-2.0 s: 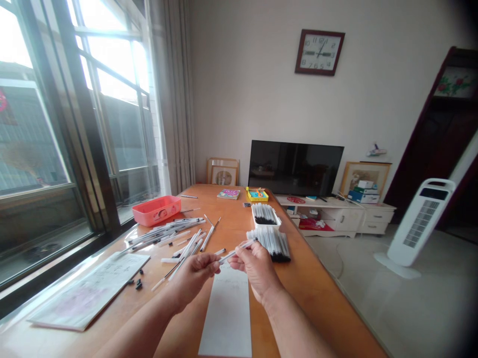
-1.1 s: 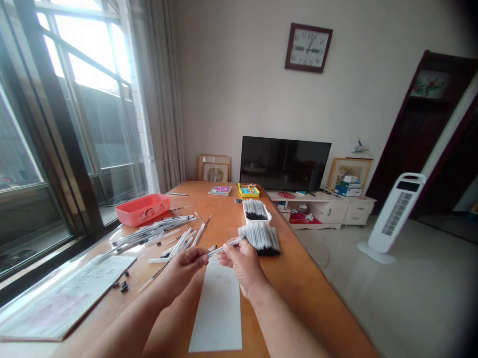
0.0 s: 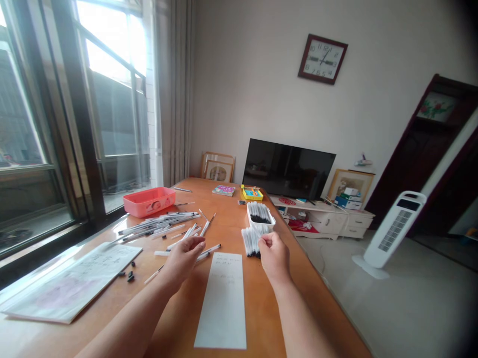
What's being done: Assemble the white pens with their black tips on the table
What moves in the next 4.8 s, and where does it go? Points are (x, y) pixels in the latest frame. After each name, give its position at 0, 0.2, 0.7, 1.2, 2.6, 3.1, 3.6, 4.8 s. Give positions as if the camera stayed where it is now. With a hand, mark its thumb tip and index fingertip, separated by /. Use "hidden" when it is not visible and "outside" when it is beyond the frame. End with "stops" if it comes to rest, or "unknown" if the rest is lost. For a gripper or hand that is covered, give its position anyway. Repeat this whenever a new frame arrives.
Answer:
white pen with black tip: (254, 242) (248, 243) (241, 242) (239, 241) (235, 242) (237, 241) hidden hidden
right hand: (261, 240)/(261, 240) (256, 245)/(255, 246) (246, 252)/(245, 253) (244, 253)/(242, 257) stops

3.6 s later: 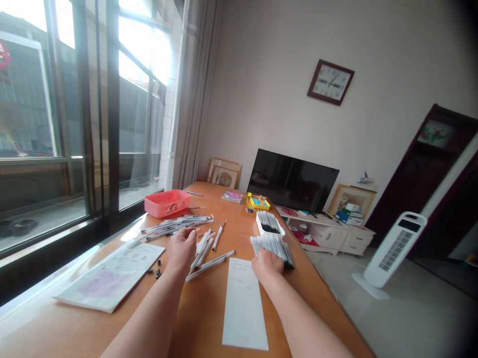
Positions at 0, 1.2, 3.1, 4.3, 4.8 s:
left hand: (197, 232)/(197, 232) (184, 235)/(181, 232) (170, 225)/(172, 225) (173, 225)/(172, 226) (186, 223)/(186, 224)

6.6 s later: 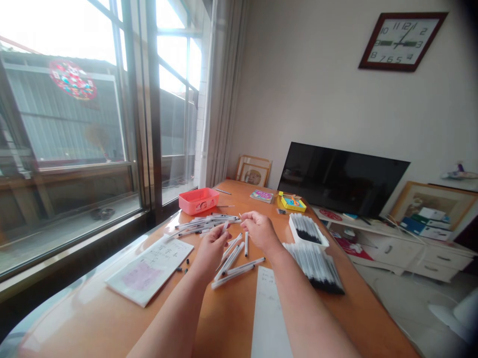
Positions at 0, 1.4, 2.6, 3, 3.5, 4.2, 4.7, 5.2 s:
white pen with black tip: (236, 222) (232, 223) (232, 225) (232, 227) (237, 228) (238, 230) stops
left hand: (233, 231)/(233, 227) (231, 228)/(233, 228) (234, 231)/(238, 230) (235, 233)/(240, 233) (237, 238)/(243, 236) stops
right hand: (246, 222)/(241, 219) (237, 221)/(235, 220) (236, 226)/(234, 225) (235, 227)/(235, 229) (237, 225)/(244, 239) (239, 221)/(243, 235) (238, 222)/(246, 236) (238, 225)/(246, 237)

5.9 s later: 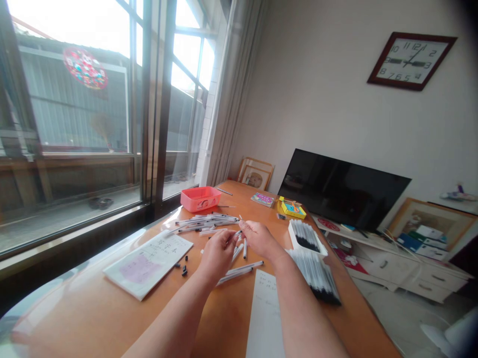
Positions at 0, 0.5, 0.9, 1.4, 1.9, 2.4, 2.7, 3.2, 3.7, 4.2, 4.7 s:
white pen with black tip: (238, 234) (239, 236) (238, 236) (201, 237) (197, 235) (206, 241) (218, 239) (229, 239) (240, 249) (247, 256) (252, 260)
left hand: (238, 238)/(241, 238) (241, 241)/(242, 244) (239, 241)/(240, 244) (203, 218)/(200, 219) (195, 217)/(193, 220) (203, 227)/(203, 226) (213, 226)/(211, 227) (218, 228)/(216, 230) (232, 233)/(229, 235) (240, 237)/(236, 239) (244, 239)/(238, 242)
right hand: (242, 223)/(243, 238) (241, 228)/(246, 240) (239, 227)/(242, 240) (226, 245)/(225, 246) (214, 258)/(218, 259) (241, 245)/(239, 240) (245, 230)/(241, 223) (251, 264)/(257, 261) (258, 278)/(255, 278) (261, 276)/(257, 275) (262, 275)/(259, 274)

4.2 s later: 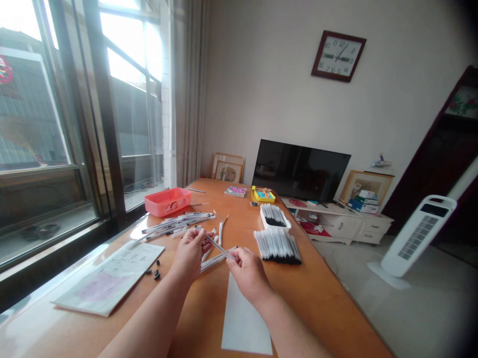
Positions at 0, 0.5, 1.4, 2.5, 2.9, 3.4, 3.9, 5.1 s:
white pen with black tip: (217, 246) (222, 248) (225, 249) (237, 250) (254, 232) (268, 243) hidden hidden
pile of loose white pens: (177, 224) (177, 224) (177, 224) (177, 224) (177, 224) (177, 224) (177, 224) (189, 219)
left hand: (208, 230)/(205, 233) (212, 231)/(207, 236) (219, 235)/(211, 241) (238, 253)/(244, 249) (228, 243)/(228, 235) (199, 227)/(197, 225) (192, 228)/(191, 227) (186, 218)/(185, 217)
right hand: (231, 260)/(228, 260) (232, 258)/(230, 258) (236, 258)/(235, 262) (237, 252)/(235, 247) (265, 240)/(265, 241) (271, 250)/(270, 252) (268, 251)/(268, 255) (241, 259)/(240, 265)

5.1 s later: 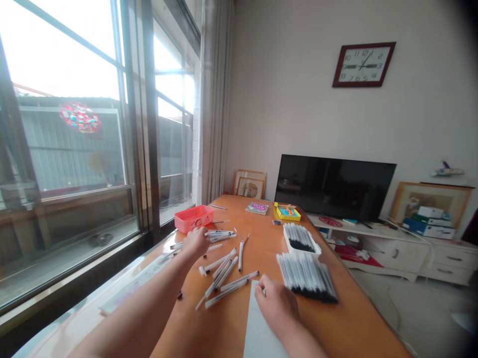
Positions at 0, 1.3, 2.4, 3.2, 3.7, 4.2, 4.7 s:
pile of loose white pens: (211, 237) (217, 246) (218, 263) (224, 260) stops
left hand: (208, 236)/(208, 234) (228, 252)/(225, 243) (250, 287)/(244, 265) (201, 251)/(203, 251) (208, 253)/(207, 251) (213, 252)/(214, 249) (212, 251)/(215, 249)

